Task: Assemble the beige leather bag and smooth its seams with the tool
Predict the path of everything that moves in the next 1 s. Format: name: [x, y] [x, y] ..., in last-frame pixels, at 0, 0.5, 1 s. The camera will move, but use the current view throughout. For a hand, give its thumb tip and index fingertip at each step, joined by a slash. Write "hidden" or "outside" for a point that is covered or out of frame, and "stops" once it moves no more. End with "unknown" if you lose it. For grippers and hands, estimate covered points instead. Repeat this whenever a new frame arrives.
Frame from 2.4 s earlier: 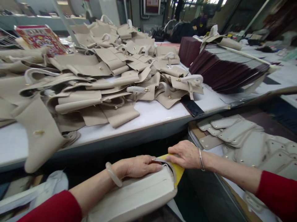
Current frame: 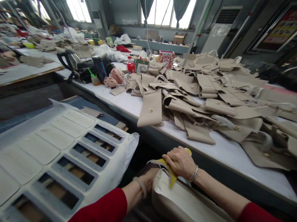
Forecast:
yellow smoothing tool: [174, 165] [167, 161] [167, 161]
right hand: [163, 155]/[171, 163] [154, 161]/[163, 161] [154, 161]/[162, 161]

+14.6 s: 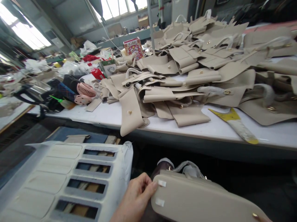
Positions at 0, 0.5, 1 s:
beige leather bag: [197, 207] [204, 214] outside
beige studded base panel: [204, 200] [206, 207] [208, 220]
left hand: [157, 180]/[150, 192] [157, 182]/[152, 190] [152, 190]/[169, 191]

